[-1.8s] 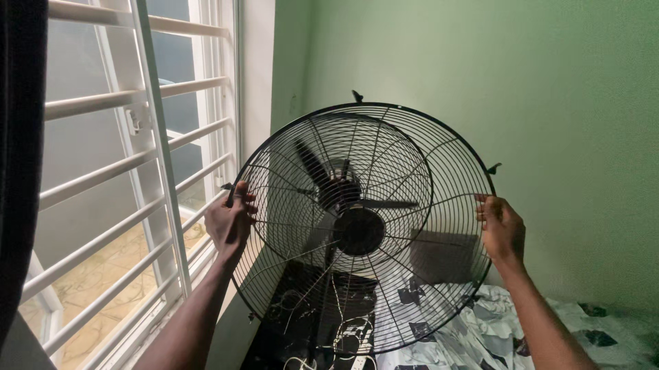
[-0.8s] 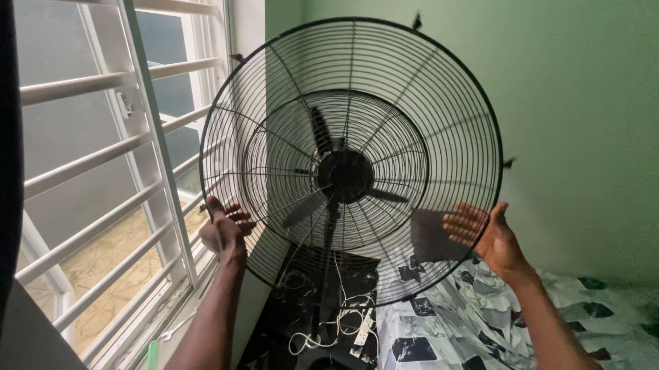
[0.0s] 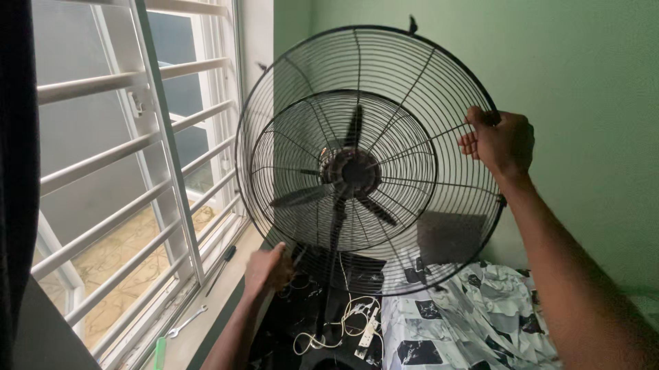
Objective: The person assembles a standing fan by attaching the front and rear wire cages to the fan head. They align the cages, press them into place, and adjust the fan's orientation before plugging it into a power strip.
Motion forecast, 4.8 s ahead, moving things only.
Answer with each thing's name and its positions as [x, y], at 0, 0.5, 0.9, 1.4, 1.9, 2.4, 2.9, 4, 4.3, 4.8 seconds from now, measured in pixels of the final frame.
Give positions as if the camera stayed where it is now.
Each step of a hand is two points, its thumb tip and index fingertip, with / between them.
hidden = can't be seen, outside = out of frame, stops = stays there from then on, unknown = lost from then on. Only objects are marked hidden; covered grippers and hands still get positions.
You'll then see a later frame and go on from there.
black wire front fan cage with logo badge: [362, 166] [384, 226] [394, 245] [477, 288] [490, 292] [501, 318] [446, 300] [358, 228] [369, 219] [360, 221]
left hand: [281, 244]/[283, 265] [344, 131]/[290, 70] [313, 165]/[309, 181] [377, 213]/[363, 253] [387, 216]/[413, 240] [371, 186]/[365, 190] [289, 205]/[303, 241] [221, 181]/[235, 207] [252, 190]/[246, 196] [263, 191]/[245, 196]
right hand: [470, 109]/[467, 134] [410, 129]/[439, 141] [405, 147]/[428, 139] [489, 129]/[515, 145] [542, 163]/[553, 168] [576, 190]/[571, 212] [548, 164]/[531, 167] [502, 214]/[488, 245] [509, 200]/[495, 224] [494, 206]/[478, 229]

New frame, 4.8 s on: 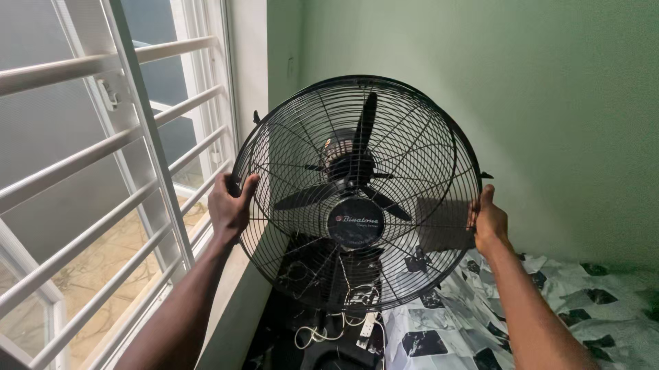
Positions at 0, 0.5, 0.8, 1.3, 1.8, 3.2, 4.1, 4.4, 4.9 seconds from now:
black wire front fan cage with logo badge: [356, 206] [365, 205] [367, 205] [345, 203] [343, 204] [343, 204] [345, 204] [347, 202] [342, 199]
left hand: [257, 177]/[239, 183] [266, 175]/[246, 182] [269, 170]/[245, 172] [245, 169]/[222, 171] [244, 173]/[220, 172] [248, 174]/[224, 169] [252, 176]/[225, 168] [254, 174]/[227, 166] [247, 167]/[221, 159]
right hand: [490, 186]/[475, 210] [497, 187]/[484, 208] [472, 199]/[482, 198] [446, 193]/[458, 183] [440, 196]/[452, 196] [440, 204]/[448, 204] [440, 202]/[448, 198] stops

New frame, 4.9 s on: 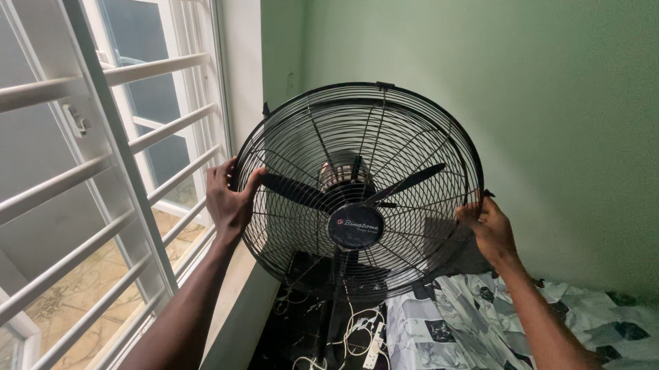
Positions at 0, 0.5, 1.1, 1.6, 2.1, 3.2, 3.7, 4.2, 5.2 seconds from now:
left hand: [263, 172]/[236, 164] [264, 178]/[237, 168] [265, 180]/[238, 167] [265, 180]/[236, 167] [265, 183]/[238, 169] [266, 189]/[238, 172] [267, 194]/[237, 177] [270, 194]/[240, 179] [269, 192]/[241, 165]
right hand: [459, 210]/[466, 207] [453, 213]/[463, 212] [453, 212]/[464, 212] [454, 213]/[462, 212] [452, 214]/[462, 211] [451, 218]/[461, 214] [450, 215]/[454, 205] [445, 210]/[500, 182] [418, 181]/[446, 131]

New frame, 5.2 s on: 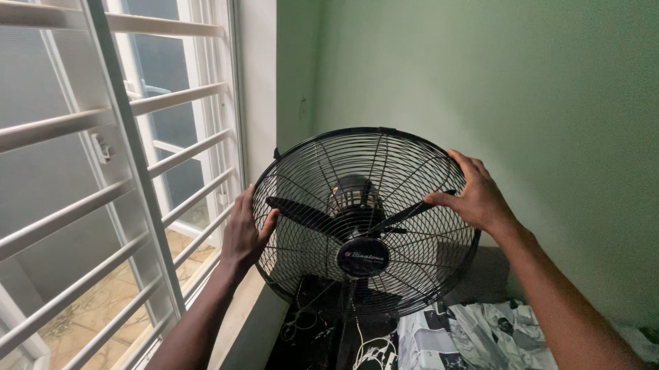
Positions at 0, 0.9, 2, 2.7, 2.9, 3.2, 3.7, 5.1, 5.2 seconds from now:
left hand: [277, 212]/[251, 185] [386, 187]/[368, 123] [393, 184]/[372, 122] [385, 179]/[367, 118] [355, 182]/[322, 123] [298, 199]/[258, 164] [299, 199]/[266, 172] stops
right hand: [426, 201]/[454, 151] [397, 196]/[422, 133] [403, 194]/[426, 131] [390, 190]/[408, 120] [360, 183]/[368, 115] [333, 181]/[336, 120] [335, 180]/[334, 124] [300, 199]/[292, 132] [298, 200]/[287, 134]

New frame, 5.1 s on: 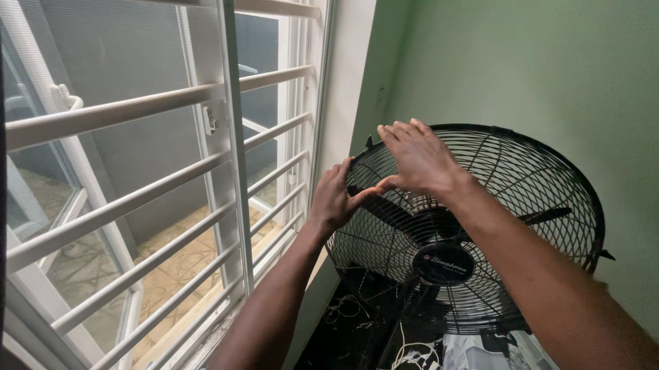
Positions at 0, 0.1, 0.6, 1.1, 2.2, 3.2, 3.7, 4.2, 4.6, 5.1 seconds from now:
right hand: [380, 194]/[383, 124] [378, 195]/[377, 126] [371, 189]/[362, 135] [370, 186]/[361, 141] [365, 184]/[360, 133] [352, 189]/[350, 132] [361, 194]/[352, 134] [364, 192]/[355, 134] [366, 188]/[356, 137] [367, 189]/[358, 143]

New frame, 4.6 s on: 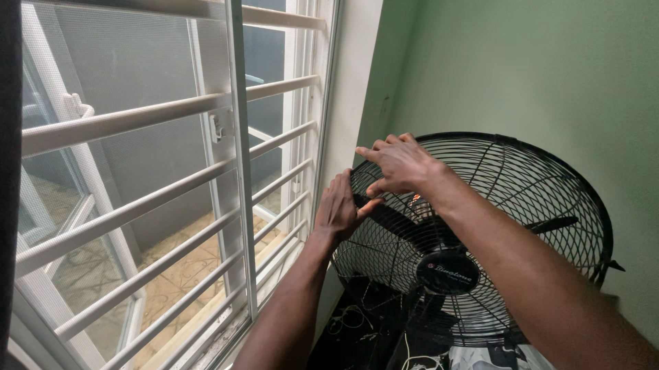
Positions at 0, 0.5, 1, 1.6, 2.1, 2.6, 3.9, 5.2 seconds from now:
black wire front fan cage with logo badge: [464, 245] [470, 251] [457, 241] [456, 243] [460, 243] [464, 245] [453, 234] [419, 226]
left hand: [381, 202]/[349, 170] [384, 204]/[351, 174] [369, 189]/[342, 170] [385, 119]/[387, 158] [388, 138]/[389, 165] [383, 153]/[392, 164] [441, 154]/[425, 122] [446, 239]/[394, 194]
right hand: [371, 198]/[360, 148] [371, 199]/[363, 154] [421, 131]/[449, 133] [421, 129]/[450, 136] [423, 129]/[452, 138] [425, 131]/[453, 141] [447, 130]/[451, 126] [571, 222]/[564, 231]

